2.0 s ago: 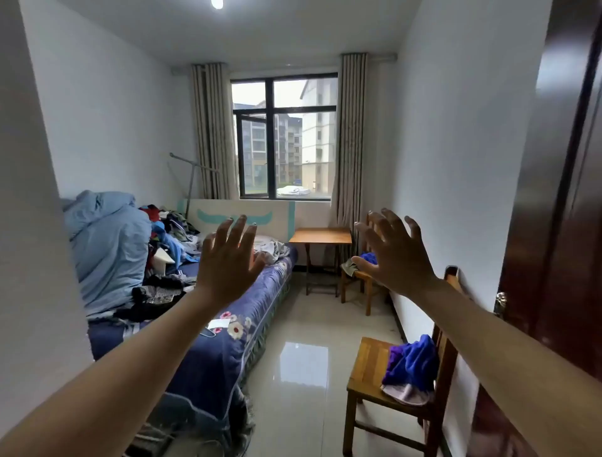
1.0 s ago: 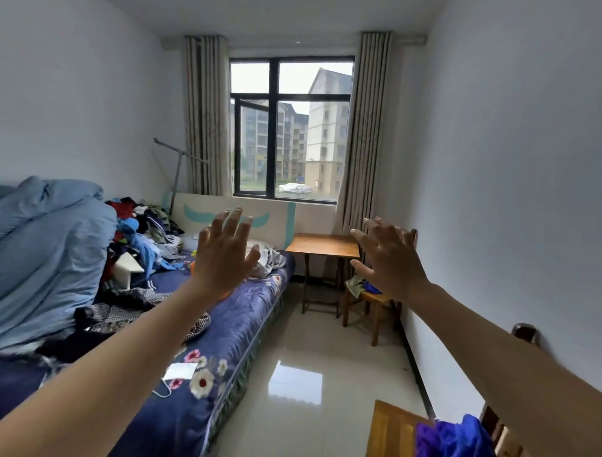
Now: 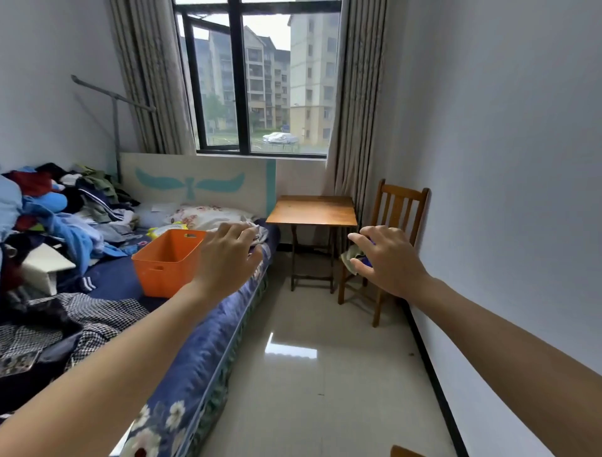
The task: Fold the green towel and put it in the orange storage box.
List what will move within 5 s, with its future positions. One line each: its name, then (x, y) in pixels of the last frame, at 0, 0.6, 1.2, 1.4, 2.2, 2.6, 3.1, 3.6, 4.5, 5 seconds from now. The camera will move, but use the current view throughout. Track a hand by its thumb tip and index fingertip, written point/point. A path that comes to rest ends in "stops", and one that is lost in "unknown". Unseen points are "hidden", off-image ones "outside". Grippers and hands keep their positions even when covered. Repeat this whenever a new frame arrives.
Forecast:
green towel: (349, 258) (349, 258) (349, 258) (349, 258) (349, 258) (349, 258) (349, 258) (349, 258) (354, 257) (359, 237)
left hand: (257, 249)/(250, 244) (269, 204)/(266, 207) (318, 191)/(315, 186) (320, 196)/(317, 193) (333, 217)/(333, 216) (346, 223)/(345, 223) (343, 233)/(341, 234) (338, 238)/(336, 240) (353, 256)/(352, 259) (362, 232)/(362, 233)
right hand: (354, 261)/(357, 235) (327, 230)/(328, 214) (358, 206)/(361, 199) (359, 215)/(361, 206) (365, 221)/(367, 218) (374, 225)/(374, 224) (365, 235)/(364, 235) (359, 242)/(359, 243) (357, 264)/(358, 267) (361, 245)/(364, 242)

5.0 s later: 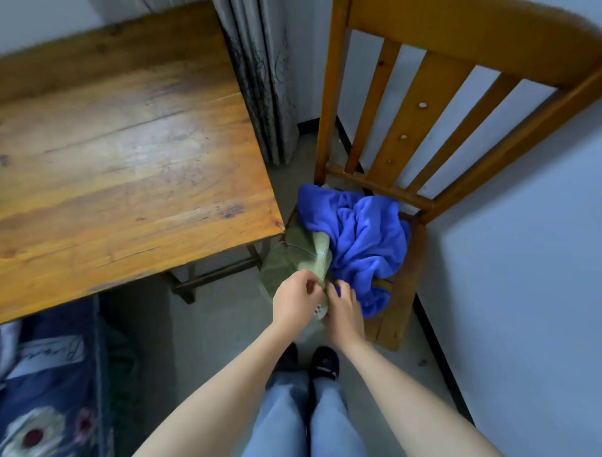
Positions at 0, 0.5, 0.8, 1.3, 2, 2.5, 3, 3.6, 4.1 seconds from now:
green towel: (301, 261) (323, 291) (330, 268) (311, 270) (386, 163) (488, 145) (444, 195) outside hidden
left hand: (314, 282)/(316, 281) (320, 241)/(327, 241) (343, 178)/(349, 175) (412, 72)/(389, 35) outside (342, 30)/outside outside unknown
right hand: (321, 316)/(325, 284) (359, 243)/(350, 242) (368, 168)/(363, 167) outside unknown

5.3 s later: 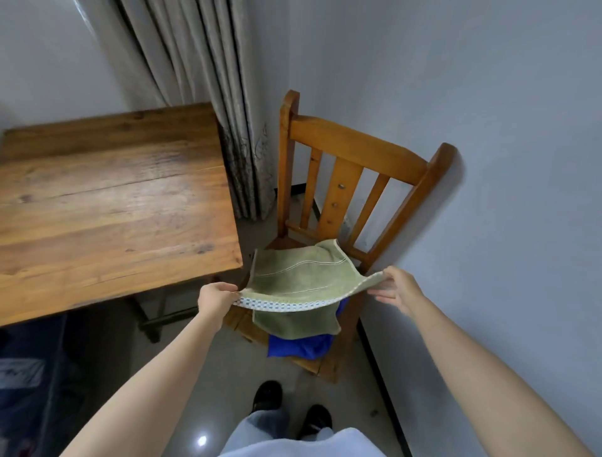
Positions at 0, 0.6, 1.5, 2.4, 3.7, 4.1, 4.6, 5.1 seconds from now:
left hand: (240, 296)/(236, 290) (234, 283)/(230, 275) (247, 327)/(248, 322) (240, 312)/(242, 310) (244, 323)/(242, 328) (240, 334)/(238, 334) (236, 325)/(238, 329) (231, 309)/(229, 306)
right hand: (381, 273)/(373, 276) (373, 263)/(379, 252) (345, 321)/(344, 322) (354, 328)/(355, 326) (353, 336)/(352, 336) (353, 337)/(352, 336) (355, 320)/(355, 315) (353, 312)/(356, 314)

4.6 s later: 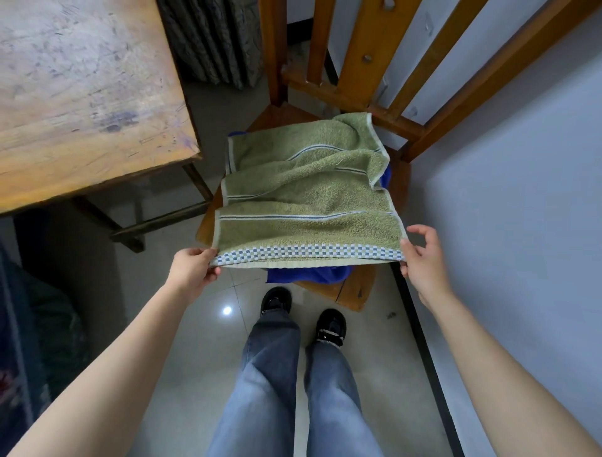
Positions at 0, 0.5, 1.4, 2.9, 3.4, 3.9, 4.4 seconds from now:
green towel: (307, 193) (306, 189) (317, 152) (417, 369) (397, 331) (369, 282) (331, 221)
left hand: (215, 247)/(218, 253) (193, 231)/(186, 227) unknown
right hand: (401, 238)/(404, 232) (409, 232)/(420, 238) unknown

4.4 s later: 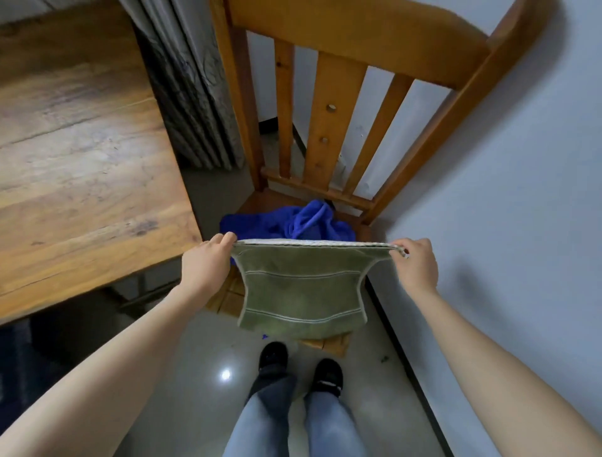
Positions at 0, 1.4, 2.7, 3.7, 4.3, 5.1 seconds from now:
green towel: (303, 285) (304, 294) (282, 290) (275, 299) (274, 303) (278, 299)
left hand: (230, 248)/(233, 234) (282, 329)/(281, 297) (285, 297)/(293, 301) (247, 267)/(247, 263) (255, 303)/(246, 295) (268, 355)/(271, 311)
right hand: (394, 247)/(392, 244) (359, 305)/(372, 295) (279, 325)/(285, 316) (291, 297)/(294, 268) (286, 300)/(288, 266) (305, 351)/(288, 316)

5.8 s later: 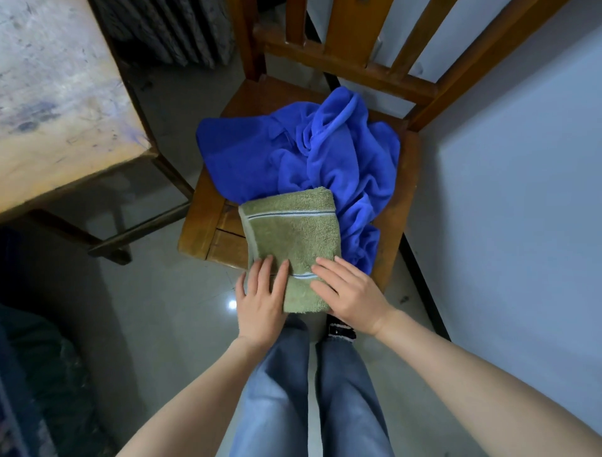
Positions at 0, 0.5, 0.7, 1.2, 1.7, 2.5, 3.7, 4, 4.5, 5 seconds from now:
green towel: (292, 247) (292, 243) (289, 243) (313, 248) (475, 290) hidden hidden hidden hidden hidden
left hand: (282, 299)/(283, 262) (263, 305)/(270, 255) (267, 306)/(262, 246) (272, 296)/(277, 263) (280, 337)/(310, 252) unknown
right hand: (319, 274)/(318, 282) (330, 275)/(309, 264) (325, 277)/(302, 265) (332, 261)/(322, 270) unknown

